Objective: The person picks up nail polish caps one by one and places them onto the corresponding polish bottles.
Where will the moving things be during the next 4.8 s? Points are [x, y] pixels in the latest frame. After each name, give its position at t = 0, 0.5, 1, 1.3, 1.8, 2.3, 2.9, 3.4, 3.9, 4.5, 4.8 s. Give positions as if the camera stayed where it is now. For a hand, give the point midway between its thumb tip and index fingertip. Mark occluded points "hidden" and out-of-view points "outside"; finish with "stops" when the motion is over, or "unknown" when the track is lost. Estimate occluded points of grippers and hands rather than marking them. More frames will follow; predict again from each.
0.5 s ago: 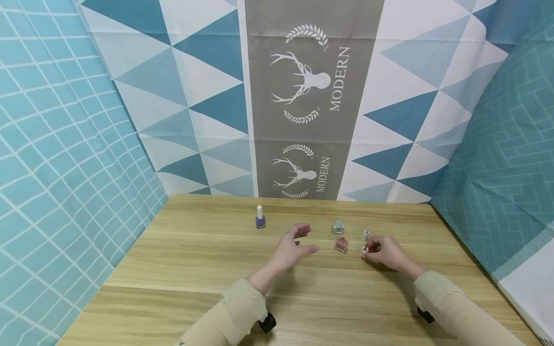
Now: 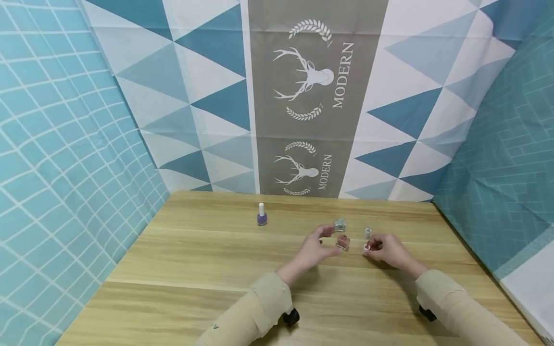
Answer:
pink nail polish bottle: [343, 243] [343, 243] [344, 243] [343, 243] [344, 243] [341, 240] [335, 232] [327, 226] [321, 227] [320, 245] [318, 251]
white cap with pink brush: [366, 249] [366, 249] [366, 249] [366, 248] [367, 245] [370, 236] [372, 225] [374, 214] [369, 206] [356, 220] [351, 231]
left hand: [334, 239] [340, 241] [339, 240] [341, 242] [339, 243] [337, 241] [331, 232] [324, 225] [315, 227] [315, 245] [313, 250]
right hand: [363, 254] [363, 254] [363, 254] [363, 252] [364, 249] [366, 241] [368, 231] [369, 219] [364, 212] [355, 225] [351, 235]

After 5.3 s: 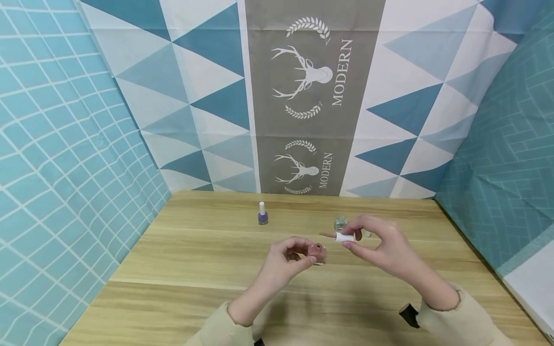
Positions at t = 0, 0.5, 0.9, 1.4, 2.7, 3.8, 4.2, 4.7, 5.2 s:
pink nail polish bottle: [317, 254] [319, 256] [317, 255] [317, 257] [327, 259] [329, 251] stops
white cap with pink brush: [345, 237] [345, 241] [343, 243] [340, 244] [333, 245] [333, 236] stops
left hand: [312, 255] [314, 255] [313, 255] [315, 257] [323, 256] [324, 247] stops
right hand: [340, 242] [340, 246] [338, 247] [335, 248] [327, 247] [326, 239] [324, 228] [326, 232] [326, 235]

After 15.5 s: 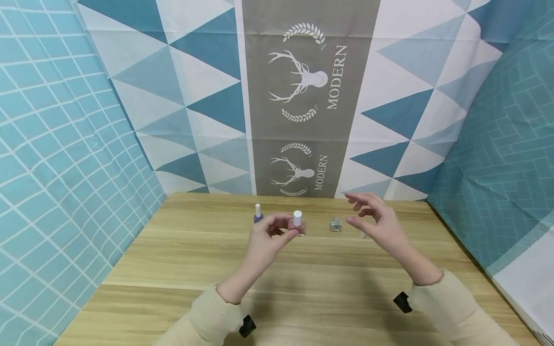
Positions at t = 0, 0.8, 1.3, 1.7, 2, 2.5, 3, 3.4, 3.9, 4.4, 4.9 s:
pink nail polish bottle: [297, 227] [261, 224] [249, 223] [245, 226] stops
white cap with pink brush: [298, 217] [260, 216] [248, 217] [244, 219] stops
left hand: [292, 227] [254, 223] [243, 224] [237, 226] [237, 227] [237, 228] [235, 228] [239, 229] [268, 225] [292, 220] [307, 217]
right hand: [344, 207] [366, 210] [369, 215] [366, 224] [362, 228] [359, 232] stops

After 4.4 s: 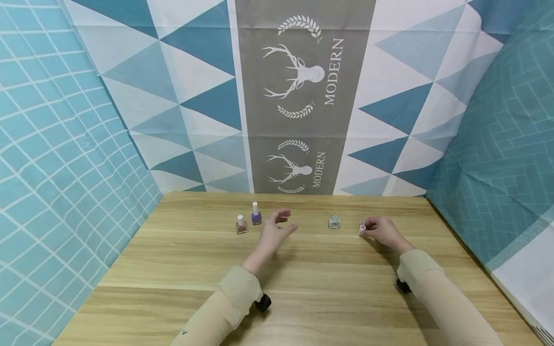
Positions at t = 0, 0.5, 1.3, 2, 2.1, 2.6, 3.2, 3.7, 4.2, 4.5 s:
clear nail polish bottle: [334, 222] [334, 222] [334, 222] [334, 222] [334, 222] [335, 222] [331, 221] [328, 215] [320, 210] [316, 207]
white cap with clear brush: [362, 230] [362, 230] [362, 230] [362, 230] [362, 230] [362, 229] [361, 227] [363, 220] [365, 211] [366, 204]
left hand: [289, 219] [304, 216] [319, 217] [329, 221] [329, 222] [329, 223] [325, 223] [321, 218] [313, 213] [310, 210]
right hand: [358, 232] [358, 232] [358, 232] [358, 232] [358, 232] [358, 232] [357, 231] [360, 225] [361, 216] [361, 210]

